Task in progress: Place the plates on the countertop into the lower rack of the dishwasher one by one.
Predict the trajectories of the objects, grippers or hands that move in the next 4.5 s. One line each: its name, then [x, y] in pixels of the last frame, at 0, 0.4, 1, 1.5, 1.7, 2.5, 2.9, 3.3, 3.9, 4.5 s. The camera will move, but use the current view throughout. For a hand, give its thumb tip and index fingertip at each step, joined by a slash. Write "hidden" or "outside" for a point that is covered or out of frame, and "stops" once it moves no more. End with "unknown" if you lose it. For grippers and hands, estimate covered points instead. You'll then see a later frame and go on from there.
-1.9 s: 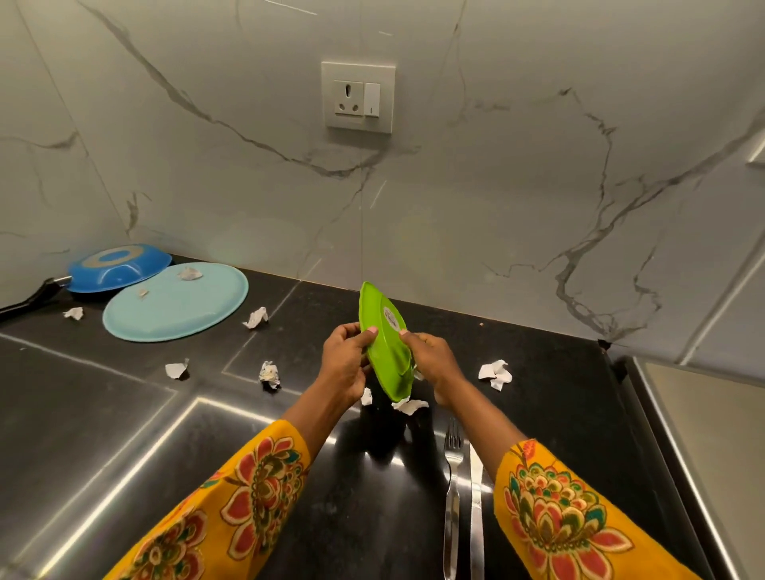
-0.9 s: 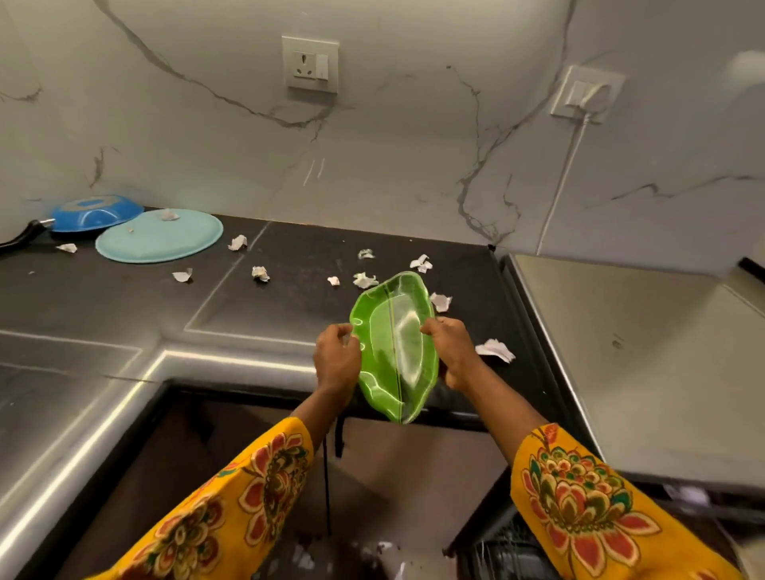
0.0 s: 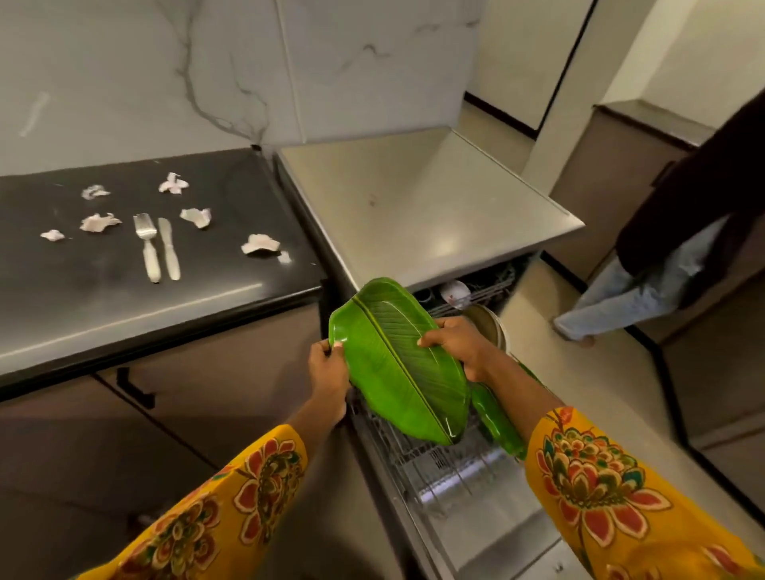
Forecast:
green leaf-shaped plate: [398, 360] [460, 400] [490, 403] [491, 394] [483, 395] [473, 410] [476, 424] [478, 412] [472, 421] [472, 421]
left hand: [337, 342]/[339, 344] [411, 376]/[413, 378] [462, 392]/[463, 390] [452, 418]/[457, 415] [446, 428]/[451, 426] [440, 438]/[444, 439] [439, 447]/[442, 447] [451, 441]/[456, 438] [412, 429]/[415, 425] [213, 390]/[218, 387]
right hand: [420, 349]/[413, 342] [496, 396]/[490, 392] [519, 400]/[517, 402] [513, 395]/[511, 394] [508, 402]/[505, 400] [496, 420]/[494, 417] [498, 431]/[501, 427] [497, 426]/[501, 422] [446, 425]/[452, 421] [251, 391]/[265, 369]

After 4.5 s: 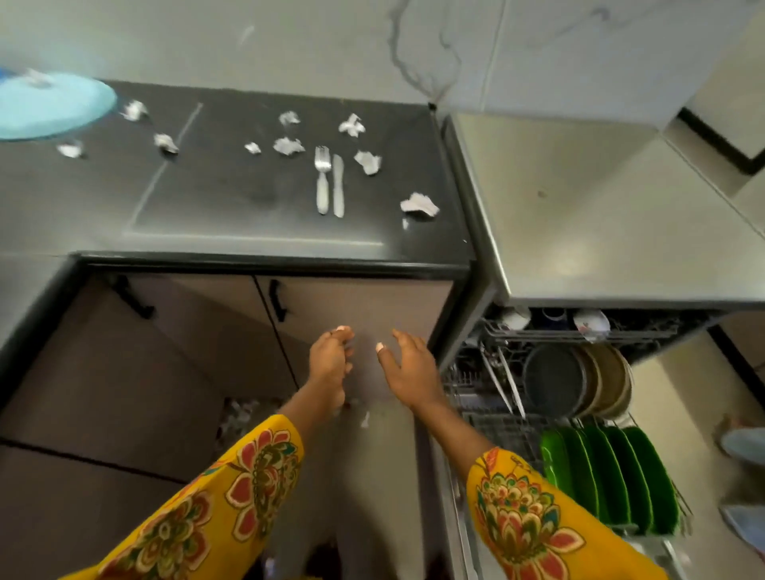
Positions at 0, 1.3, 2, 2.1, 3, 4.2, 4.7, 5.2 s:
light blue round plate: [50, 105] [50, 105] [50, 105] [45, 105] [69, 102] [108, 111] [314, 143] [528, 260]
left hand: [349, 331]/[354, 330] [13, 164]/[27, 160] outside outside [18, 123]/[11, 109] outside/[24, 99] [187, 153]/[228, 163] [417, 238]/[448, 240]
right hand: [380, 346]/[394, 330] [90, 164]/[109, 155] [70, 110]/[94, 102] [69, 108]/[93, 100] [81, 99]/[96, 99] [159, 80]/[142, 65] [389, 94]/[382, 93] [641, 214]/[637, 249]

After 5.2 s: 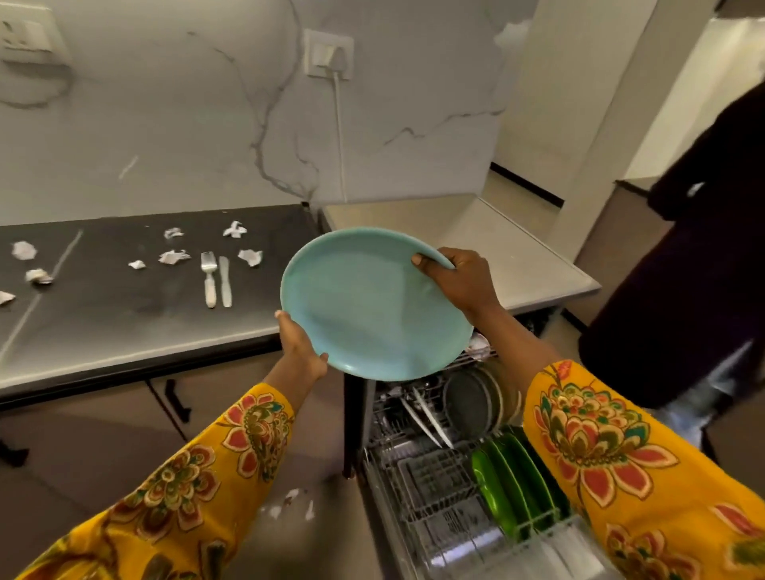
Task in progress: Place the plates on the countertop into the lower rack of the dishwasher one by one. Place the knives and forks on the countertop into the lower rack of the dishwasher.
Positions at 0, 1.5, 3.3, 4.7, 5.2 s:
light blue round plate: [375, 304] [419, 425] [390, 411] hidden hidden
left hand: [284, 306]/[315, 303] [406, 404]/[405, 402] [381, 422]/[381, 420] [251, 338]/[256, 332] [194, 291]/[196, 281]
right hand: [416, 256]/[424, 279] [450, 459]/[450, 441] [398, 438]/[402, 431] [288, 343]/[283, 339] [212, 306]/[209, 294]

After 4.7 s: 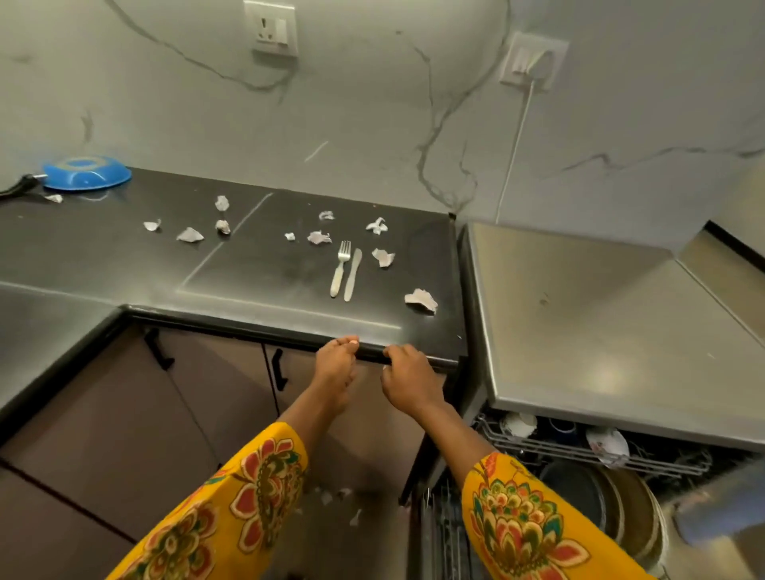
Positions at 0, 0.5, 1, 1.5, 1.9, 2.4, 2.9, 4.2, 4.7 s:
steel fork: [339, 268] [339, 268] [340, 264] [340, 281] [351, 291] [431, 336] [550, 469] outside outside
left hand: [355, 346]/[362, 342] [324, 278]/[328, 270] [333, 244]/[338, 244] [342, 274]/[338, 277] [344, 286]/[347, 281] [424, 321]/[427, 316] [540, 447]/[537, 440] [502, 570]/[504, 570] outside/[487, 571]
right hand: [388, 365]/[385, 357] [333, 298]/[335, 285] [336, 275]/[345, 259] [334, 279]/[341, 266] [345, 295]/[349, 287] [435, 352]/[435, 346] [571, 505]/[575, 497] outside outside

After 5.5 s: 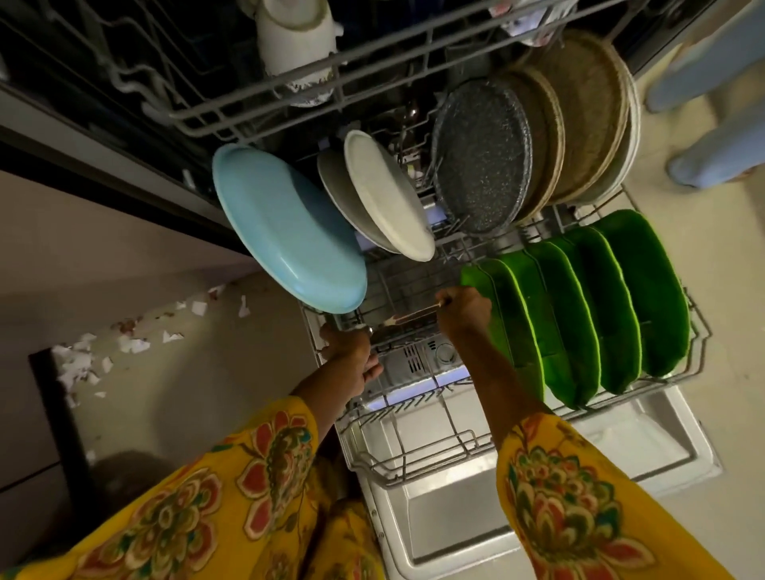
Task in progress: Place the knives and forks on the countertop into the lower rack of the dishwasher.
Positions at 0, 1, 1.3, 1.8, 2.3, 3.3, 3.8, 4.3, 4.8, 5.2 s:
steel fork: [397, 319] [378, 312] [381, 310] [386, 307] [387, 307] [393, 305] [394, 305] [389, 313] hidden hidden
right hand: [447, 300]/[437, 296] [421, 292]/[420, 289] unknown

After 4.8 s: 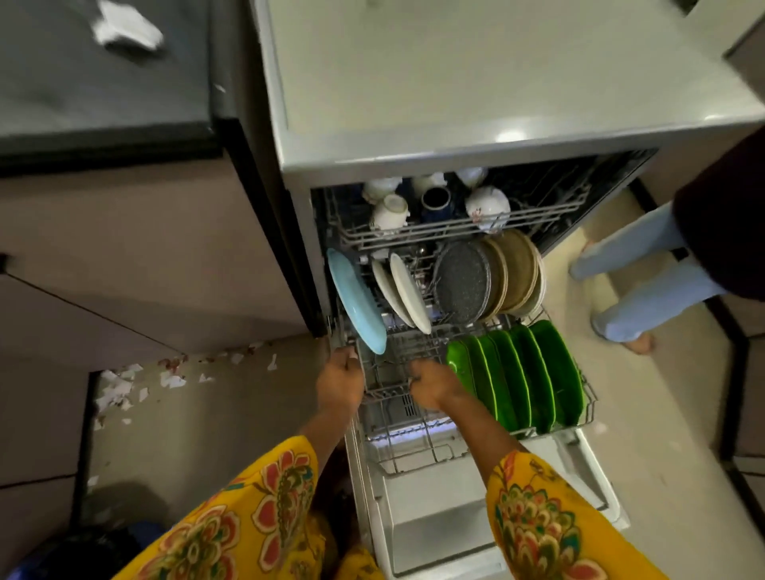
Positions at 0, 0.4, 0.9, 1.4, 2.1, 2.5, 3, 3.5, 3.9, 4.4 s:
steel table knife: hidden outside outside outside outside [17, 38] [16, 51] [4, 63] [157, 159] [349, 325]
left hand: [348, 352]/[352, 348] [244, 296]/[265, 301] outside outside outside [3, 24]/[12, 32] [20, 49]/[16, 41] [12, 69]/[28, 72] [113, 138]/[100, 134] [280, 314]/[266, 294]
right hand: [414, 381]/[408, 374] [362, 324]/[341, 322] [29, 100]/[11, 98] outside [2, 26]/[23, 10] outside/[56, 30] [21, 47]/[35, 32] [56, 89]/[49, 88] [252, 191]/[218, 186] [429, 332]/[420, 334]

